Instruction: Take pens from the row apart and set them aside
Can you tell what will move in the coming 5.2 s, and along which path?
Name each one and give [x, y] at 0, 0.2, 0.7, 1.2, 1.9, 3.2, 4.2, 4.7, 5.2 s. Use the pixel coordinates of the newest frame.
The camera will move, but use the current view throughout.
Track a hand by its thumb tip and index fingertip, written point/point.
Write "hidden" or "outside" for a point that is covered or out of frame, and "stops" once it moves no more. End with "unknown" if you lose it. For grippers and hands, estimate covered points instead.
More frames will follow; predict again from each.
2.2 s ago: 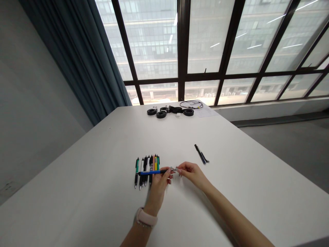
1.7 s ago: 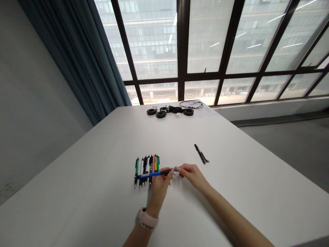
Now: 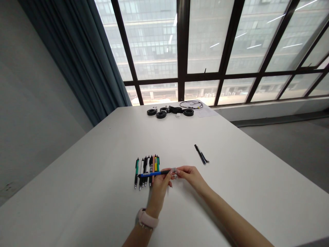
silver cone pen tip: [174, 171] [175, 171] [179, 170] [177, 170] [182, 164] [182, 164] [185, 161] [189, 159] [190, 159]
small metal pen spring: hidden hidden hidden hidden [177, 168] [177, 168] [180, 165] [186, 161] hidden
left hand: [173, 171]/[172, 170] [169, 169]/[171, 169] [166, 167]/[168, 169] [168, 168]/[169, 170] [163, 167]/[164, 168] stops
right hand: [176, 171]/[173, 173] [176, 171]/[175, 172] [178, 167]/[179, 171] [178, 170]/[176, 170] [181, 163]/[182, 167] [182, 163]/[183, 166] [184, 160]/[187, 163] [188, 159]/[190, 161] [192, 161]/[190, 162]

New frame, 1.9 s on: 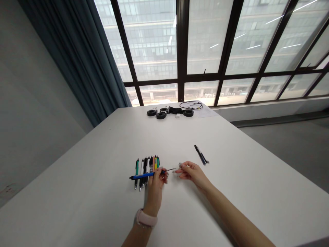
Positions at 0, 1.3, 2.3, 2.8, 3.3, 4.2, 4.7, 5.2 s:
silver cone pen tip: [180, 165] [181, 164] [183, 162] [188, 160] [189, 160] [192, 160] [194, 164] [195, 164]
small metal pen spring: [176, 168] [176, 168] [179, 166] [185, 162] hidden hidden [189, 164] [189, 164]
left hand: [162, 167]/[163, 169] [162, 167]/[163, 169] [162, 167]/[163, 169] [164, 167]/[164, 170] [164, 167]/[165, 170] [164, 167]/[165, 170] [165, 167]/[166, 170] [169, 169]/[168, 173]
right hand: [180, 163]/[181, 168] [181, 163]/[182, 166] [183, 161]/[186, 164] [187, 160]/[189, 162] [191, 162]/[190, 163] [193, 161]/[192, 161] [196, 162]/[195, 160] [178, 175]/[175, 170]

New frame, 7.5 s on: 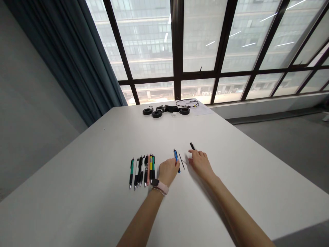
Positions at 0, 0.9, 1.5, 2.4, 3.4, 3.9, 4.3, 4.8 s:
small metal pen spring: hidden hidden [180, 163] [174, 162] stops
left hand: [178, 160]/[176, 165] [180, 165]/[179, 174] [179, 166]/[180, 172] [175, 164]/[175, 160] [171, 162]/[173, 162] [171, 161]/[174, 160] [171, 162]/[173, 161] [174, 163]/[175, 161]
right hand: [191, 159]/[190, 153] [190, 159]/[187, 157] [180, 159]/[180, 165] [184, 158]/[181, 154] [187, 161]/[181, 155] [188, 159]/[184, 155] [189, 156]/[188, 153] [187, 159]/[185, 156]

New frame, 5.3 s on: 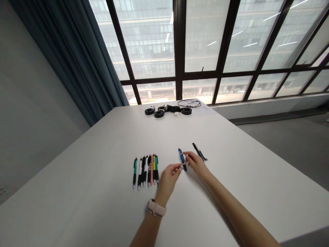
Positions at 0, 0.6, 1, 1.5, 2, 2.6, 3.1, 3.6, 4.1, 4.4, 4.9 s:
silver cone pen tip: [185, 155] [182, 159] [180, 159] [180, 160] [179, 162] stops
left hand: [183, 168]/[182, 164] [181, 168]/[177, 159] [180, 168]/[177, 159] [180, 167]/[177, 159] [180, 164]/[175, 159] [178, 163]/[174, 158] [178, 163]/[174, 158] [182, 165]/[176, 158] [182, 167]/[176, 157] [182, 170]/[178, 158] [181, 168]/[177, 160]
right hand: [187, 156]/[183, 154] [182, 160]/[182, 159] [181, 161]/[180, 160] [181, 160]/[180, 161] [179, 163]/[177, 160] [180, 162]/[176, 159] [179, 161]/[177, 159] [181, 160]/[179, 159] [180, 162]/[178, 160] stops

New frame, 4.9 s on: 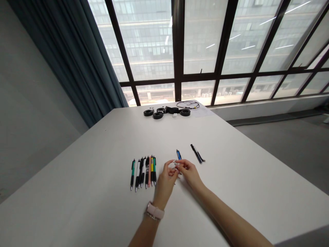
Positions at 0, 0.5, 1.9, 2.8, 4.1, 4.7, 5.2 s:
left hand: [179, 170]/[175, 162] [177, 170]/[174, 161] [176, 172]/[176, 160] [182, 172]/[180, 162] [182, 171]/[183, 162] stops
right hand: [176, 165]/[176, 163] [177, 166]/[176, 165] [177, 166]/[177, 164] [187, 164]/[183, 161] [187, 164]/[182, 161] [188, 161]/[185, 158] [189, 163]/[186, 156]

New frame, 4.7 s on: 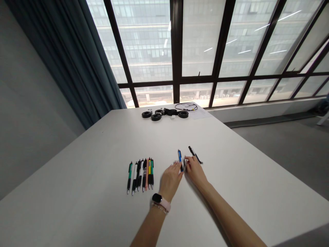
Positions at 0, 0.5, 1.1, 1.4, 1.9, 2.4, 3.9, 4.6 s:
left hand: [181, 172]/[182, 163] [180, 172]/[183, 163] [182, 173]/[184, 164] [182, 173]/[184, 164] [183, 174]/[184, 164] [183, 174]/[184, 164] [183, 174]/[185, 164] [176, 168]/[177, 170]

